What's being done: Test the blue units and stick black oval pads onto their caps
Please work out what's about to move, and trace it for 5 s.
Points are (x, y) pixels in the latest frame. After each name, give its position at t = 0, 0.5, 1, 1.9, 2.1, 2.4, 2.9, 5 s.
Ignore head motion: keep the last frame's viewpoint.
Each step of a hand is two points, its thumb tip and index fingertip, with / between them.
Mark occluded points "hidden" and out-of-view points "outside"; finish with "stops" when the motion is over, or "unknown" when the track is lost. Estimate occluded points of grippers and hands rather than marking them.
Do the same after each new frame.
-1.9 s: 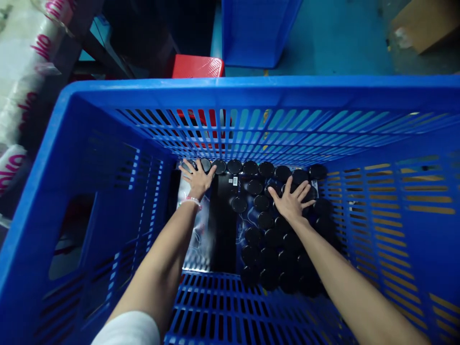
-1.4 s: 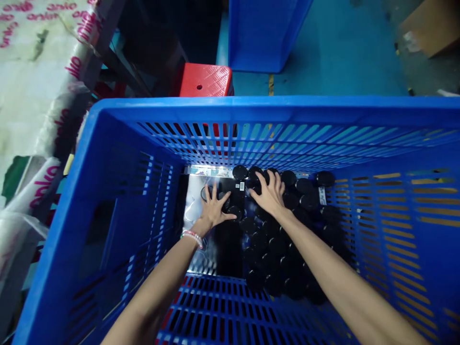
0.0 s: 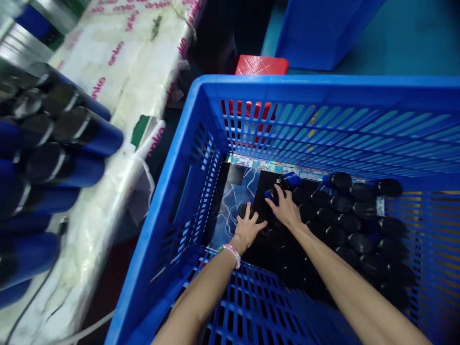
bunch of blue units with black caps: (249, 217) (190, 277) hidden hidden hidden hidden hidden hidden
bunch of blue units with black caps: (275, 196) (223, 136) (101, 131) (99, 128) hidden hidden hidden hidden
pair of blue units with black caps: hidden hidden hidden hidden hidden hidden (305, 186) (272, 327)
left hand: (255, 232)/(268, 222) outside/(243, 282) unknown
right hand: (269, 199)/(275, 186) (132, 119)/(183, 52) outside (318, 144)/(305, 151) (339, 204)/(343, 199) (298, 196)/(303, 180) (302, 186)/(304, 169) outside/(267, 241)

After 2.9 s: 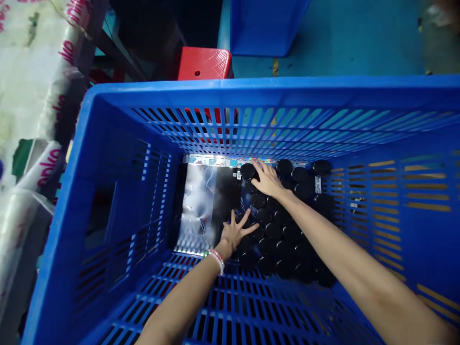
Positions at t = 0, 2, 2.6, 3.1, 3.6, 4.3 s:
pair of blue units with black caps: (241, 228) hidden outside hidden hidden hidden
pair of blue units with black caps: (253, 177) outside outside outside outside outside
right hand: (250, 178)/(251, 162) outside/(143, 259) outside outside outside outside

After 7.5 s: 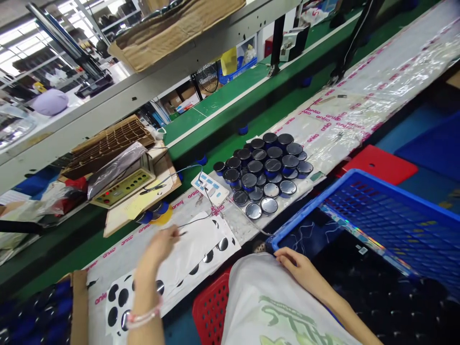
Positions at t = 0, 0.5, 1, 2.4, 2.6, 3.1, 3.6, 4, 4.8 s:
pair of blue units with black caps: hidden hidden hidden (359, 258) (306, 236) (241, 217) (246, 192) stops
pair of blue units with black caps: hidden hidden hidden (379, 273) (363, 265) (267, 182) stops
black charging cable: (198, 219) (189, 224) stops
left hand: (183, 237)/(180, 239) (206, 224)/(199, 219) (360, 270)/(360, 265) (382, 293)/(376, 262) (326, 263)/(318, 235) (253, 228)/(246, 213) (263, 199)/(247, 179) (244, 188)/(230, 181) (234, 150)/(233, 149)
right hand: (279, 257)/(275, 259) (310, 270)/(302, 270) outside (373, 276)/(386, 268) (358, 267)/(369, 255) (265, 192)/(267, 173) (275, 202)/(276, 186) (262, 204)/(266, 193) (282, 195)/(289, 183)

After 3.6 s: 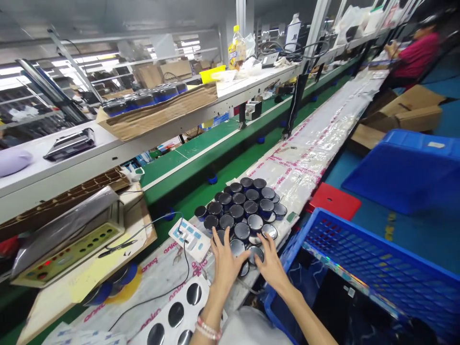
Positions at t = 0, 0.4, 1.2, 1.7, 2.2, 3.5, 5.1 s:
pair of blue units with black caps: hidden hidden hidden hidden hidden (344, 319) (216, 198)
left hand: (247, 251)/(229, 228) (227, 239)/(212, 231) (215, 196)/(214, 194) (237, 187)/(234, 188) outside (357, 336)/(349, 315) (221, 198)/(222, 190)
right hand: (259, 252)/(258, 233) (247, 256)/(249, 241) (264, 244)/(269, 229) (337, 304)/(337, 292) outside (375, 338)/(381, 319) unknown

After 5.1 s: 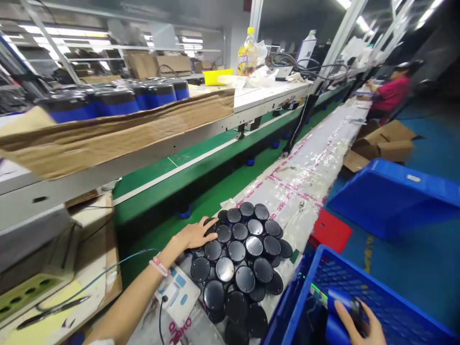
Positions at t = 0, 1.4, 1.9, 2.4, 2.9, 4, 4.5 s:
pair of blue units with black caps: hidden hidden outside outside (271, 321) hidden hidden
pair of blue units with black caps: hidden outside outside outside (330, 317) hidden hidden

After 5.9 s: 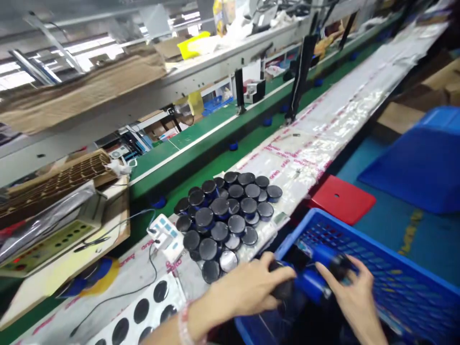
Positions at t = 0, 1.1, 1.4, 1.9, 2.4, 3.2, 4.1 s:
pair of blue units with black caps: (280, 281) (194, 228) hidden hidden hidden hidden hidden
pair of blue units with black caps: hidden hidden hidden hidden outside outside (166, 288)
pair of blue units with black caps: outside outside outside outside outside outside (225, 255)
left hand: (281, 306)/(296, 276) (204, 232)/(201, 215) (173, 205)/(177, 194) outside outside outside (170, 309)/(173, 282)

